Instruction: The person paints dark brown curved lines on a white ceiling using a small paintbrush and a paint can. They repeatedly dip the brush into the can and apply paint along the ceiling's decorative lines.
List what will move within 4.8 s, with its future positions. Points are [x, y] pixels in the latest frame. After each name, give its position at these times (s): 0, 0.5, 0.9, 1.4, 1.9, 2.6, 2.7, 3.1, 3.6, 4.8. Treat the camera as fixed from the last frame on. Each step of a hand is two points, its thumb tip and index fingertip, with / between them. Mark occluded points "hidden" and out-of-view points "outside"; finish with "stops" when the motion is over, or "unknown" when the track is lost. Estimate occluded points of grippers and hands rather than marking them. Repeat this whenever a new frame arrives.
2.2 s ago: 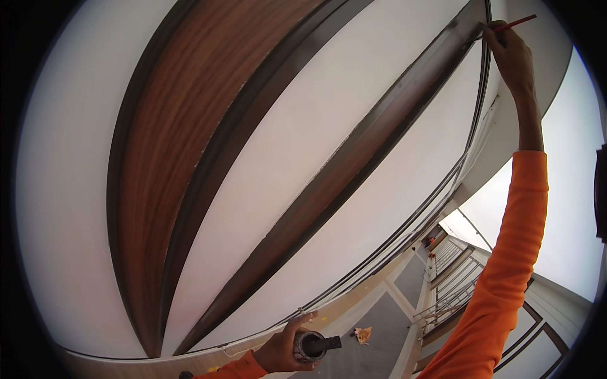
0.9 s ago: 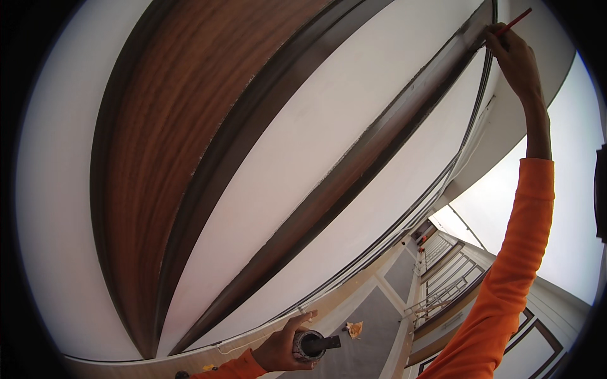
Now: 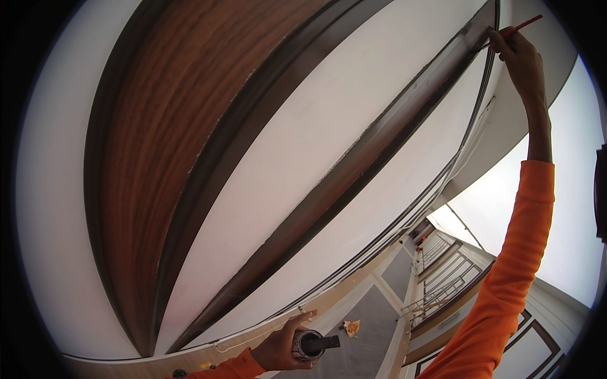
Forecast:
thin red-handled paintbrush: [511, 32] [516, 41] [519, 48] [522, 51] [521, 48] [517, 39] [515, 36] [514, 35] [515, 34] [518, 47]
right hand: [490, 33]/[494, 38] [495, 40]/[498, 41] [494, 51]/[493, 47] [499, 48]/[497, 41] [497, 48]/[494, 39] [495, 43]/[493, 36] [494, 43]/[492, 36] [495, 42]/[492, 35] [494, 42]/[491, 37] [495, 53]/[493, 47]

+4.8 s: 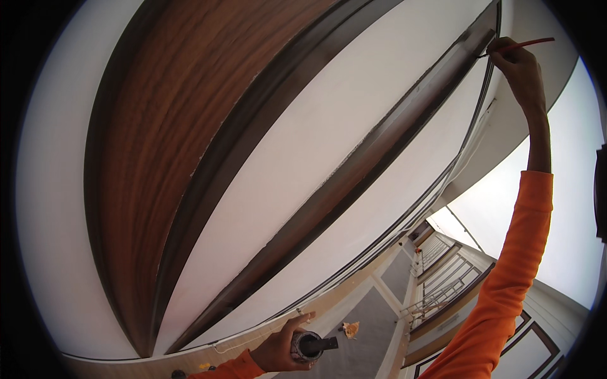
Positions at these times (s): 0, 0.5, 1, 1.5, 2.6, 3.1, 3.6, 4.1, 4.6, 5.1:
thin red-handled paintbrush: [516, 45] [528, 85] [522, 98] [516, 113] [373, 335] [359, 336] [380, 320] [433, 286] [488, 150] [484, 134]
small can of dark paint with stir stick: [307, 347] [312, 350] [317, 352] [317, 350] [315, 350] [315, 349] [313, 349] [312, 353] [323, 346] [303, 336]
lit cigarette: [301, 312] [305, 317] [309, 318] [307, 318] [302, 316] [302, 316] [300, 316] [302, 320] [309, 318] [284, 311]
left hand: [316, 364]/[307, 316] [316, 378]/[305, 315] [327, 372]/[311, 311] [330, 367]/[312, 313] [322, 374]/[310, 314] [322, 371]/[310, 313] [319, 369]/[309, 313] [325, 369]/[304, 319] [330, 374]/[300, 318] [317, 333]/[281, 308]
right hand: [494, 51]/[492, 45] [508, 69]/[507, 62] [507, 79]/[503, 72] [502, 100]/[498, 92] [342, 352]/[343, 344] [333, 351]/[334, 347] [354, 338]/[357, 331] [436, 286]/[432, 280] [485, 135]/[482, 125] [484, 117]/[481, 111]

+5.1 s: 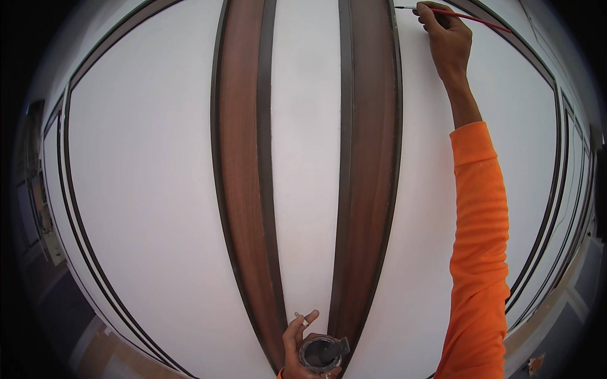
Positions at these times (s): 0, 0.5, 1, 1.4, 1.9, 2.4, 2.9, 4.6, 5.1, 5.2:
thin red-handled paintbrush: [456, 15] outside outside outside outside hidden hidden hidden hidden [353, 2]
small can of dark paint with stir stick: [321, 353] [304, 361] [318, 365] [335, 363] [341, 361] [320, 360] hidden [312, 360] stops
lit cigarette: [302, 318] [284, 324] [294, 327] [311, 328] [316, 327] [293, 325] hidden [283, 326] stops
left hand: [346, 359]/[301, 316] outside/[274, 319] outside/[284, 321] [358, 374]/[302, 320] [366, 364]/[311, 321] [349, 364]/[290, 322] unknown
right hand: [423, 6]/[420, 5] outside outside outside outside outside outside outside outside outside

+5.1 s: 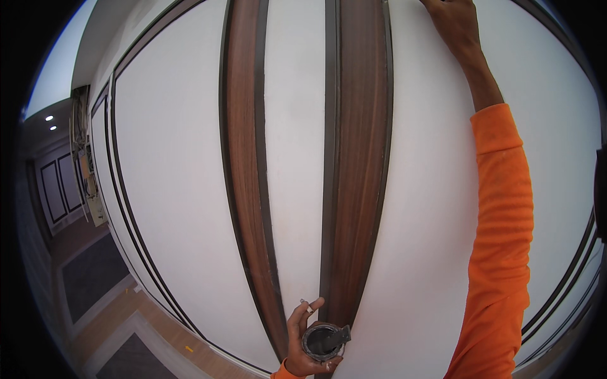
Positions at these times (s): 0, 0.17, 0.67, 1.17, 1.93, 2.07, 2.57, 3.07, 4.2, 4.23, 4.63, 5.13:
thin red-handled paintbrush: hidden [396, 4] hidden hidden [426, 361] [439, 373] [394, 358] [409, 331] [524, 29] [524, 28] [510, 12] [513, 11]
small can of dark paint with stir stick: [323, 341] [323, 341] [322, 341] [318, 340] [353, 376] outside [343, 371] [344, 366] [337, 362] stops
lit cigarette: [307, 306] [307, 306] [307, 306] [303, 304] [332, 339] [345, 353] [324, 333] [323, 330] [311, 331] stops
right hand: outside outside outside outside [405, 372]/[402, 364] outside [364, 374]/[353, 372] [379, 358]/[374, 349] [492, 18]/[487, 9] [492, 16]/[486, 7] [476, 10]/[471, 4] [476, 8]/[472, 2]

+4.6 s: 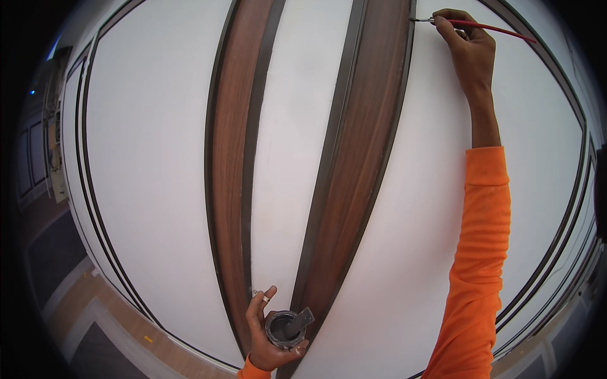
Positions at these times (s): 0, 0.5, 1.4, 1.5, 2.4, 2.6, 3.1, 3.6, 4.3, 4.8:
thin red-handled paintbrush: [475, 25] [477, 24] outside outside outside outside outside outside stops
small can of dark paint with stir stick: [285, 329] [286, 330] [307, 363] [306, 366] [313, 362] [312, 362] [313, 363] [311, 362] [316, 366] [315, 367]
lit cigarette: [261, 296] [262, 297] [309, 326] [312, 330] [324, 325] [324, 326] [326, 327] [325, 327] [329, 330] [329, 331]
left hand: [311, 345]/[257, 291] [312, 343]/[260, 293] outside/[307, 323] outside/[309, 326] outside/[325, 324] outside/[327, 325] outside/[329, 328] outside/[327, 328] outside/[332, 331] outside/[332, 331]
right hand: [440, 20]/[438, 15] [440, 18]/[440, 13] outside outside outside outside outside outside outside outside

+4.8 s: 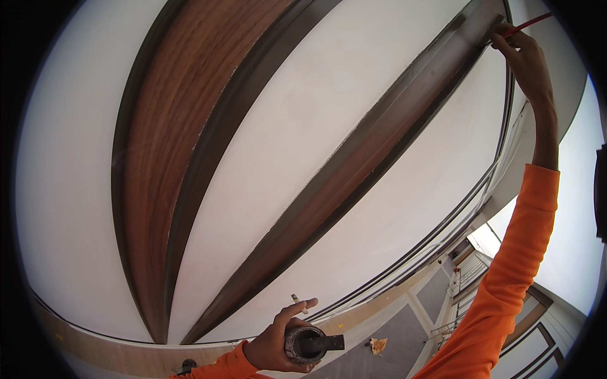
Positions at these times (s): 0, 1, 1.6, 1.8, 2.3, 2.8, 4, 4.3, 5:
thin red-handled paintbrush: [518, 28] [533, 69] [512, 104] [508, 113] [517, 125] [501, 86] [469, 24] [522, 103] [505, 82]
small can of dark paint with stir stick: [306, 345] [306, 344] [306, 330] [322, 325] [351, 327] [299, 336] [263, 346] [260, 347] [274, 339]
lit cigarette: [300, 303] [298, 303] [287, 292] [303, 291] [336, 296] [271, 304] [224, 311] [221, 312] [239, 304]
left hand: [317, 368]/[304, 303] [316, 366]/[301, 302] [319, 347]/[290, 292] [334, 346]/[299, 287] [360, 342]/[326, 290] [317, 354]/[258, 302] [288, 362]/[202, 308] [290, 371]/[205, 312] [299, 358]/[227, 302]
right hand: [492, 33]/[493, 26] [507, 55]/[505, 50] [502, 88]/[500, 78] [498, 95]/[496, 86] [512, 108]/[509, 101] [493, 64]/[487, 57] [484, 31]/[477, 24] [486, 31]/[481, 24] [491, 48]/[483, 41]

